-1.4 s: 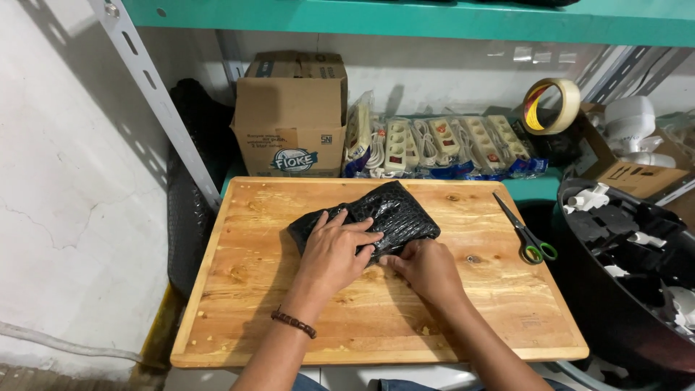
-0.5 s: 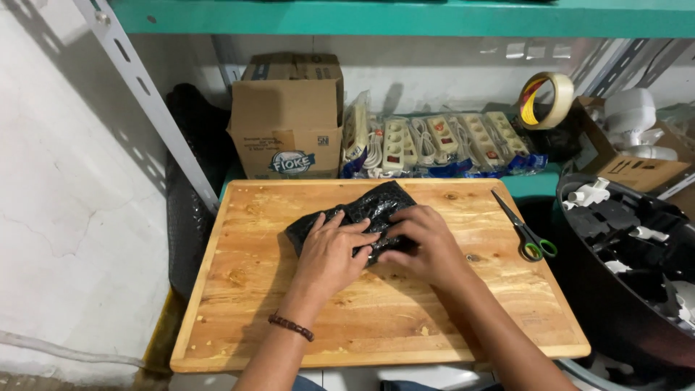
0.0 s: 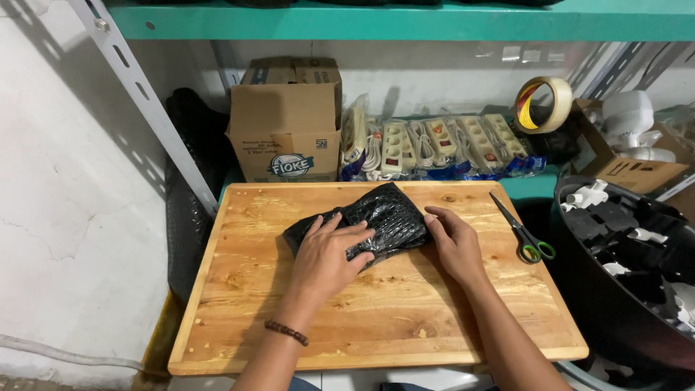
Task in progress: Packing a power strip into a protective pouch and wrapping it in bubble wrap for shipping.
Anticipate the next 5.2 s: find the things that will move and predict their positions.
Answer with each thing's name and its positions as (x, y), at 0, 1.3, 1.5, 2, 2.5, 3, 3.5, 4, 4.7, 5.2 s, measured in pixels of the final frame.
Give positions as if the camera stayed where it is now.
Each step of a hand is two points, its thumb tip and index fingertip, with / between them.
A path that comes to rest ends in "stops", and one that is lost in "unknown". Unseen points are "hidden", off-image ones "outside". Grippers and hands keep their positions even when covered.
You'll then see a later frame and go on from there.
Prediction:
black bubble-wrapped package: (361, 224) (357, 222) (358, 221) (358, 228) (358, 243) (357, 243) (384, 209) (477, 123) outside outside
left hand: (369, 258)/(371, 232) (315, 242)/(280, 219) (315, 247)/(303, 221) (302, 262)/(296, 225) (308, 249)/(296, 233) (301, 250)/(276, 226) (357, 206)/(308, 169) (488, 234)/(431, 151) outside outside
right hand: (427, 215)/(424, 207) (422, 238)/(412, 210) (414, 239)/(418, 215) (426, 242)/(416, 215) (426, 220)/(422, 220) (423, 226)/(421, 229) (453, 244)/(436, 205) (545, 210)/(546, 156) (640, 5)/outside outside

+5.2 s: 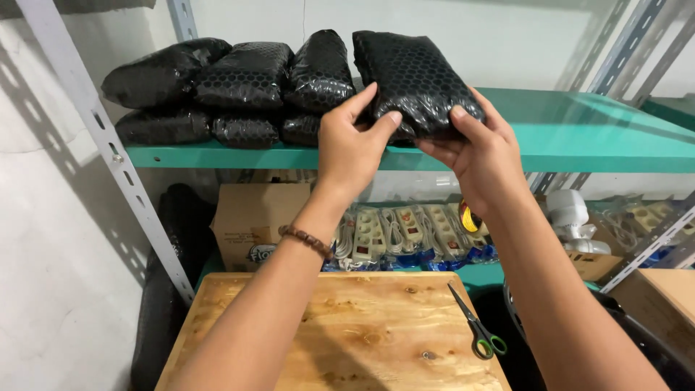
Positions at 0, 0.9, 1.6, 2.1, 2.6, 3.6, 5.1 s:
black bubble-wrapped package: (414, 81) (398, 82) (397, 81) (404, 80) stops
left hand: (396, 113)/(372, 83) (373, 105)/(371, 77) (381, 117)/(377, 92) (362, 271)/(367, 247) (288, 340)/(295, 329) (183, 302)/(153, 302) (166, 390)/(173, 373)
right hand: (452, 111)/(450, 88) (423, 93)/(439, 79) (419, 105)/(447, 85) (368, 253)/(364, 238) (295, 332)/(288, 326) (165, 319)/(158, 312) (141, 346)/(163, 349)

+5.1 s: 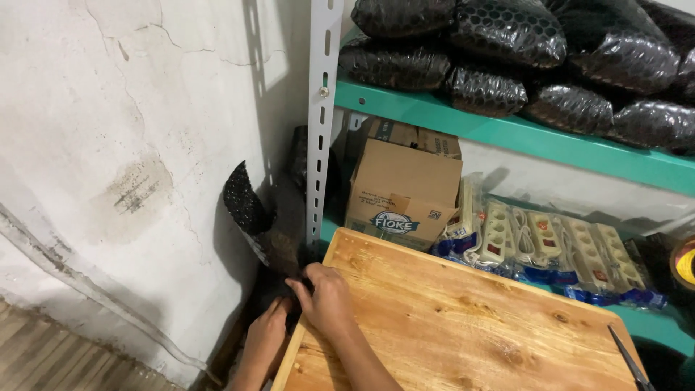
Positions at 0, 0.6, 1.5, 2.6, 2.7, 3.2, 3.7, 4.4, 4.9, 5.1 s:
black bubble wrap sheet: (266, 234) (273, 241) (290, 323) (449, 377) (460, 382) (445, 376) (461, 357) (455, 354) (478, 360) (484, 364)
left hand: (286, 320)/(293, 307) (303, 278)/(281, 264) (328, 360)/(314, 334) (372, 366)/(329, 293) (382, 377)/(342, 298) (408, 337)/(391, 320) (449, 297)/(442, 288) (439, 283)/(430, 283) (443, 277)/(435, 274) (453, 280)/(442, 279)
right hand: (289, 279)/(309, 290) (300, 293)/(301, 300) (328, 319)/(321, 291) (555, 351)/(548, 348) (574, 345)/(564, 337) (592, 356)/(587, 346) (634, 374)/(633, 346) outside outside outside/(601, 378)

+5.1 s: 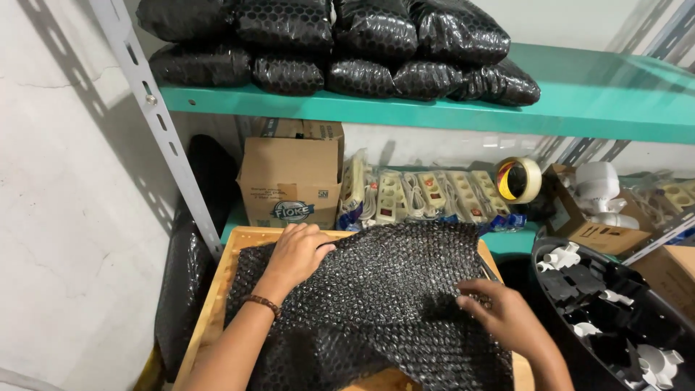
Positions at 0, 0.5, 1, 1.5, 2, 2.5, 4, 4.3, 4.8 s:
black bubble wrap sheet: (367, 310) (372, 316) (368, 309) (320, 301) stops
left hand: (334, 247)/(327, 249) (327, 270)/(314, 239) (311, 312)/(292, 273) (309, 313)/(284, 276) (311, 311)/(284, 275) (393, 277)/(378, 242) (474, 216)/(466, 203) (483, 212)/(464, 204) (483, 214)/(471, 207)
right hand: (459, 300)/(455, 291) (436, 364)/(435, 297) (424, 347)/(429, 288) (441, 346)/(439, 283) (446, 335)/(445, 282) (441, 287)/(443, 257) (470, 200)/(480, 210) (465, 193)/(481, 208) (471, 217)/(478, 228)

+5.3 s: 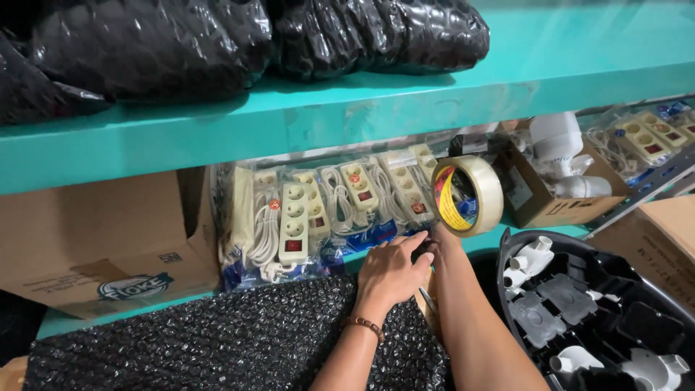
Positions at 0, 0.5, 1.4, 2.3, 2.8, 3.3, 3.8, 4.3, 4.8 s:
bagged cream four-socket power strip: (403, 189) (404, 187) (419, 183) (418, 216) (395, 286) outside outside outside outside
left hand: (429, 255)/(424, 235) (432, 257)/(431, 238) (432, 248)/(421, 231) (395, 291)/(388, 285) outside outside outside outside outside
right hand: (420, 200)/(428, 206) (423, 193)/(429, 197) (411, 175)/(426, 179) (461, 217)/(455, 230) (471, 305)/(438, 284) (458, 383)/(411, 366) outside outside outside

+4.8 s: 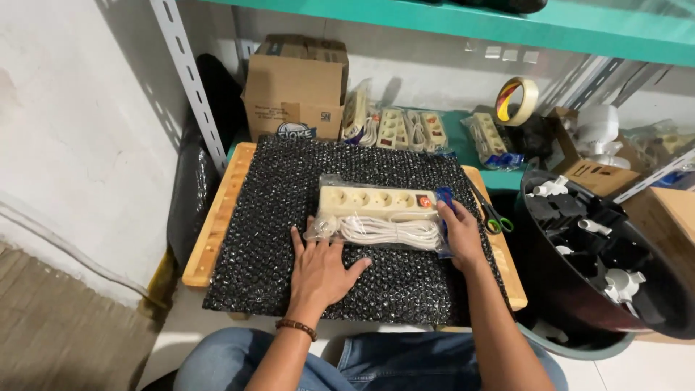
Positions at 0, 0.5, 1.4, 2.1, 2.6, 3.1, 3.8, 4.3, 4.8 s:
dark grey cloth: hidden hidden hidden hidden hidden outside outside outside (259, 270)
left hand: (372, 260)/(338, 233) (339, 244)/(342, 258) (316, 232)/(308, 222) (319, 242)/(307, 226) (288, 253)/(288, 243) (156, 360)/(158, 350) outside (139, 364)/(144, 353) (224, 220)/(244, 211)
right hand: (436, 200)/(438, 200) (432, 204)/(432, 201) (426, 210)/(429, 203) (400, 227)/(424, 201) (354, 245)/(356, 228) (160, 367)/(148, 355) outside/(150, 385) (135, 381)/(140, 339) (305, 279)/(284, 250)

